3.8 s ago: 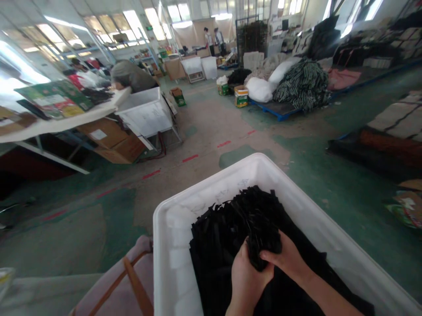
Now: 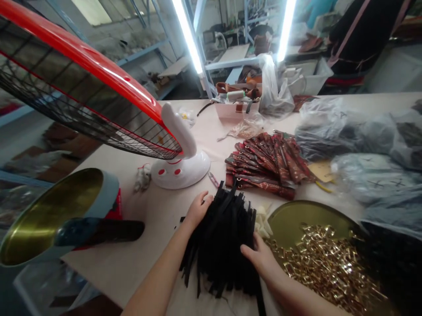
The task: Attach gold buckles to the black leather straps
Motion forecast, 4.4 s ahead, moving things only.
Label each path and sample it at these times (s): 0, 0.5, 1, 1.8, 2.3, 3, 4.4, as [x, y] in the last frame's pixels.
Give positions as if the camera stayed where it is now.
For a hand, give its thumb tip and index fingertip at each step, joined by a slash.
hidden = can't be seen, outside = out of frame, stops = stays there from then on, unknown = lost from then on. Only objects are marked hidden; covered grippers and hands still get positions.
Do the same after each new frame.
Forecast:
bundle of black leather straps: [224, 241] [215, 236] stops
black leather strap: hidden hidden hidden [251, 297] outside outside outside

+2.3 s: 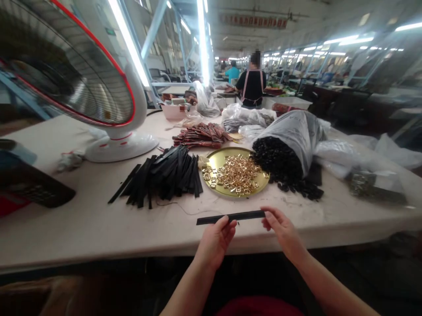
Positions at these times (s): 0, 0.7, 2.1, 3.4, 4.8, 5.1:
black leather strap: [231, 217] [251, 234] [246, 221] [243, 206] [245, 207] [236, 208]
gold buckle: hidden hidden [256, 177] hidden hidden [255, 195]
left hand: [227, 217]/[225, 220] [236, 237]/[239, 237] [247, 202]/[254, 205] [248, 195]/[247, 201] [250, 195]/[249, 193] [245, 194]/[242, 198]
right hand: [267, 214]/[262, 209] [276, 207]/[271, 207] [255, 177]/[256, 180] [280, 174]/[279, 178] [255, 192]/[254, 195] [257, 190]/[253, 185]

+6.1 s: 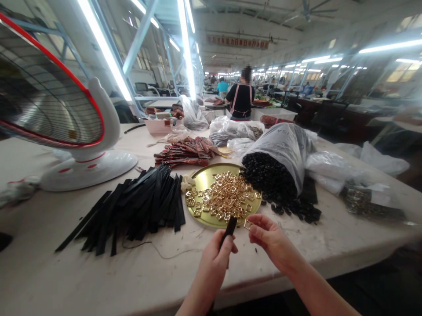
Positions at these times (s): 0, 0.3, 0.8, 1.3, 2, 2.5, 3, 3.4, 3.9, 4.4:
black leather strap: [222, 253] [233, 260] [234, 253] [235, 247] [243, 263] [245, 270] [245, 265] [245, 261] [233, 257] [238, 261]
gold buckle: [248, 225] [244, 239] [242, 238] [241, 236] [248, 245] hidden hidden hidden hidden hidden
left hand: [235, 238]/[237, 241] [246, 251]/[250, 256] [245, 241]/[243, 248] [243, 240]/[243, 245] [253, 249]/[253, 257] [250, 246]/[252, 256] [250, 242]/[250, 251] [249, 239]/[248, 240] [240, 232]/[239, 238] [247, 237]/[245, 243]
right hand: [250, 229]/[249, 221] [248, 243]/[245, 235] [246, 236]/[247, 243] [244, 234]/[247, 240] [252, 243]/[256, 248] [256, 230]/[261, 245] [252, 228]/[256, 241] [251, 233]/[253, 240] [249, 209]/[248, 204] [268, 206]/[267, 204]

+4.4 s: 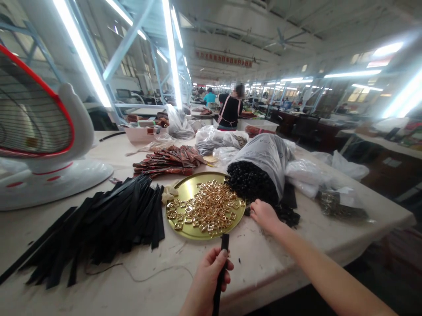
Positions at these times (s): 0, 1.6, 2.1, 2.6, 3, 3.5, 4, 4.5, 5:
black leather strap: [220, 274] hidden hidden [224, 268] [222, 262] [221, 271] [228, 274] [211, 299] [218, 277]
gold buckle: hidden hidden hidden hidden [238, 248] [240, 253] [245, 258] [244, 258] [236, 263]
small black keeper loop: [248, 211] hidden hidden [233, 253] [229, 257] [229, 264] [232, 271] [232, 270] [225, 273]

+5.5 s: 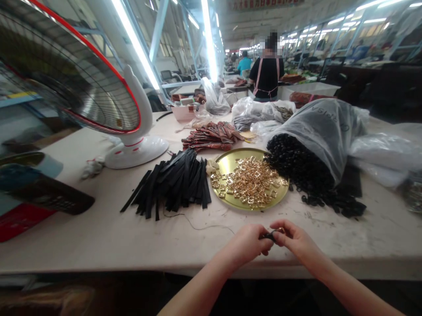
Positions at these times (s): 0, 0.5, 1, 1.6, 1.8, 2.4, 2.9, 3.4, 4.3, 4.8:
black leather strap: [266, 236] [269, 225] [262, 227] [264, 221] [259, 226] stops
black leather strap: hidden hidden hidden [203, 184] [201, 181] [261, 239] [277, 248] [276, 245] [222, 235] [258, 236]
gold buckle: [280, 231] [283, 223] [286, 217] [293, 215] [286, 216] stops
small black keeper loop: [273, 235] [272, 230] [276, 221] [282, 218] stops
small black keeper loop: hidden hidden hidden hidden hidden hidden hidden hidden [295, 201] [279, 212]
left hand: [271, 245]/[271, 250] [270, 234]/[270, 242] [246, 205]/[242, 210] [205, 182]/[201, 182] [206, 178]/[206, 181] [273, 247]/[275, 243] [275, 226]/[275, 221] [262, 219]/[263, 212] [237, 235]/[239, 235] [264, 231]/[265, 236]
right hand: [274, 232]/[272, 228] [274, 229]/[274, 228] [278, 220]/[278, 218] [288, 214]/[286, 209] [295, 216]/[293, 209] [288, 219]/[280, 216] [293, 192]/[290, 185] [291, 189]/[287, 185] [299, 200]/[293, 200] [284, 209]/[279, 213]

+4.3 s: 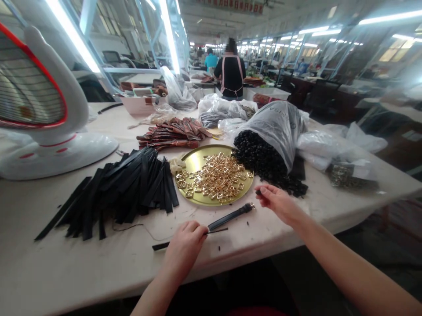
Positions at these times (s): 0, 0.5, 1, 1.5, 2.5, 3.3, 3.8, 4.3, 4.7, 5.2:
black leather strap: [190, 238] [226, 230] [228, 230] [231, 244] [229, 239] [231, 240] [233, 236] [225, 219] [221, 213] [222, 224]
gold buckle: hidden hidden hidden hidden hidden hidden hidden hidden [246, 172] [241, 182]
small black keeper loop: [258, 191] [245, 203] [242, 205] [247, 211] [240, 224] [241, 223] [237, 227] hidden hidden hidden
left hand: [206, 234]/[209, 234] [232, 224]/[233, 228] [231, 227]/[233, 232] [235, 236]/[239, 243] [235, 230]/[236, 243] [237, 232]/[241, 239] [238, 234]/[239, 244] [228, 219]/[227, 213] [225, 209]/[226, 216] [226, 216]/[227, 222]
right hand: [261, 190]/[257, 190] [249, 200]/[245, 205] [245, 201]/[245, 204] [248, 213]/[250, 216] [244, 219]/[243, 218] [246, 219]/[245, 223] [240, 228]/[241, 221] [237, 214]/[234, 210] [243, 171]/[246, 172] [240, 183]/[238, 179]

